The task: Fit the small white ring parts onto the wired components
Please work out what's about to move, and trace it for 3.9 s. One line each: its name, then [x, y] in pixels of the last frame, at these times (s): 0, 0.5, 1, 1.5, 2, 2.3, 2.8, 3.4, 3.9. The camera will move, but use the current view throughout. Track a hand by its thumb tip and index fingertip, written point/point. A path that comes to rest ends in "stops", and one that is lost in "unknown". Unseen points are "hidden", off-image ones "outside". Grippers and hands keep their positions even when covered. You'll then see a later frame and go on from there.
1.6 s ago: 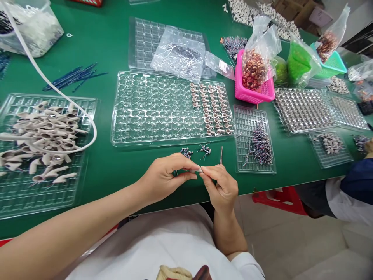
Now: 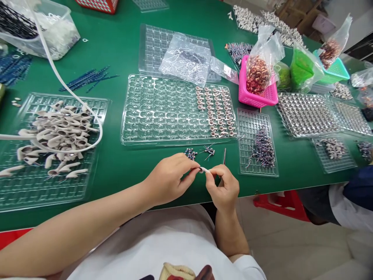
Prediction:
white earbud-shaped shell with wire: [204, 170] [202, 171] [204, 170] [105, 140] [176, 105] [201, 102] hidden hidden hidden
small dark wired component: hidden hidden hidden hidden hidden hidden hidden [189, 161] [197, 175]
left hand: [196, 170]/[200, 171] [194, 170]/[194, 176] [198, 166]/[197, 167] [104, 144]/[108, 139] [176, 108]/[176, 105] [202, 104]/[199, 104] [204, 111]/[201, 115] [189, 164]/[197, 162] [202, 169]/[192, 178]
right hand: [209, 174]/[208, 177] [208, 174]/[208, 178] [211, 175]/[210, 177] [201, 183]/[201, 173] [202, 182]/[201, 174] [203, 181]/[201, 174] [222, 172]/[220, 167] [213, 157]/[209, 156] [201, 180]/[198, 176]

